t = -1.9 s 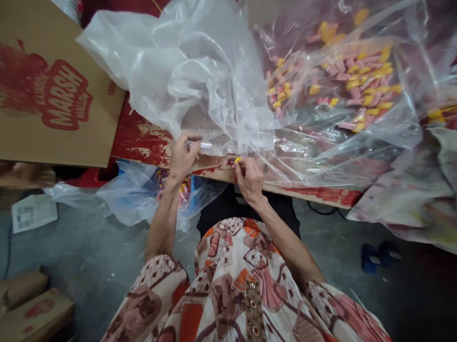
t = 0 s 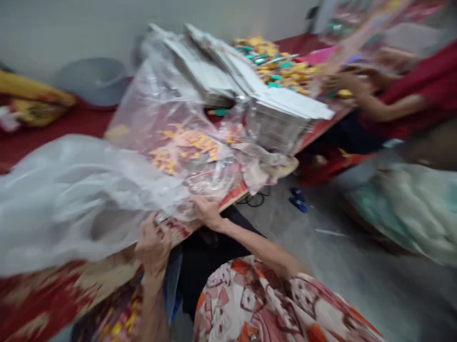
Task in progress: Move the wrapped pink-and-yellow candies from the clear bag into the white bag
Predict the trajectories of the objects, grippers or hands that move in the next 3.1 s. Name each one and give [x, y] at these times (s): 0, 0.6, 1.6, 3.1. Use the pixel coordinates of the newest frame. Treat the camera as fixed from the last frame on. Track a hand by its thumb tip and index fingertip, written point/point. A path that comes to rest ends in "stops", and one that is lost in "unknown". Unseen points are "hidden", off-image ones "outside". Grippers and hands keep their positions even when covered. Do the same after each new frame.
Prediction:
left hand: [163, 220]/[163, 209] [159, 230]/[162, 228] [153, 237]/[154, 238] unknown
right hand: [193, 207]/[184, 204] [192, 160]/[190, 161] unknown

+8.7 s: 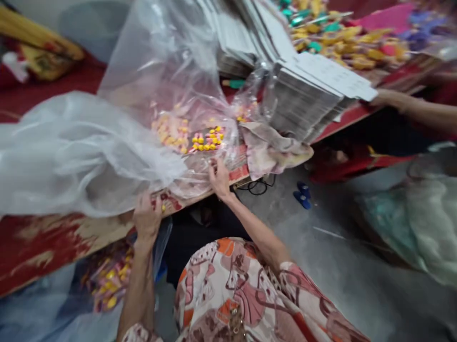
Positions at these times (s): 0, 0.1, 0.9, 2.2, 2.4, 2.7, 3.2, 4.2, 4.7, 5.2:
pink candy with yellow cap: hidden hidden [196, 178] [193, 195] hidden hidden hidden hidden hidden hidden
left hand: [159, 193]/[157, 192] [155, 195]/[153, 195] [110, 212]/[117, 205] [190, 191]/[189, 190] [192, 193]/[198, 190] [182, 192]/[185, 190] [172, 197]/[176, 190] unknown
right hand: [211, 165]/[207, 158] [213, 160]/[208, 155] [196, 182]/[194, 180] [196, 189]/[191, 181] [219, 162]/[214, 156] [215, 147]/[211, 140] [216, 147]/[212, 145] [194, 183]/[191, 178] [192, 183]/[191, 179] [192, 182]/[198, 180]

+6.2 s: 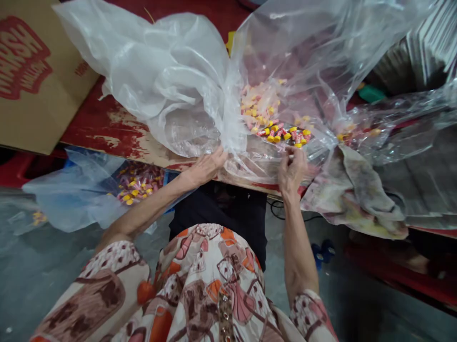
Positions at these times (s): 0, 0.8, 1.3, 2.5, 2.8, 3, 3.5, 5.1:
white plastic bag: [164, 81] [164, 81] [164, 81] [164, 81] [164, 81] [164, 81] [179, 77] [169, 80]
pink candy with yellow cap: hidden hidden [205, 162] [215, 173] hidden hidden hidden hidden
pink candy with yellow cap: hidden [260, 154] [231, 160] [224, 168] hidden hidden hidden hidden
right hand: [286, 154]/[282, 150] [260, 159]/[259, 154] [235, 159]/[235, 159] [259, 163]/[254, 158] [261, 164]/[254, 160] [263, 166]/[256, 161] [267, 168]/[259, 166] [278, 134]/[277, 128]

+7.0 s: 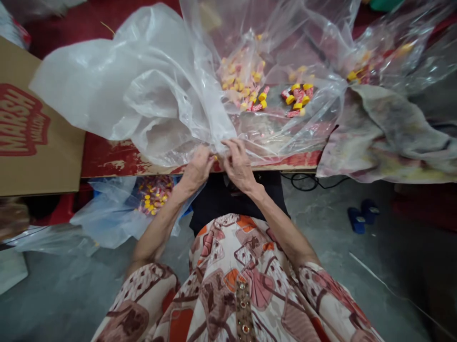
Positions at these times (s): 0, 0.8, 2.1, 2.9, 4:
pink candy with yellow cap: hidden [266, 101] [244, 136] [216, 152] hidden
left hand: [214, 156]/[211, 156] [206, 163]/[211, 163] [194, 112]/[205, 123] [209, 149]/[209, 146] [215, 156]/[215, 156]
right hand: [225, 154]/[220, 142] [266, 107]/[264, 104] [245, 134]/[253, 140] [223, 151]/[222, 154] [291, 98]/[288, 97]

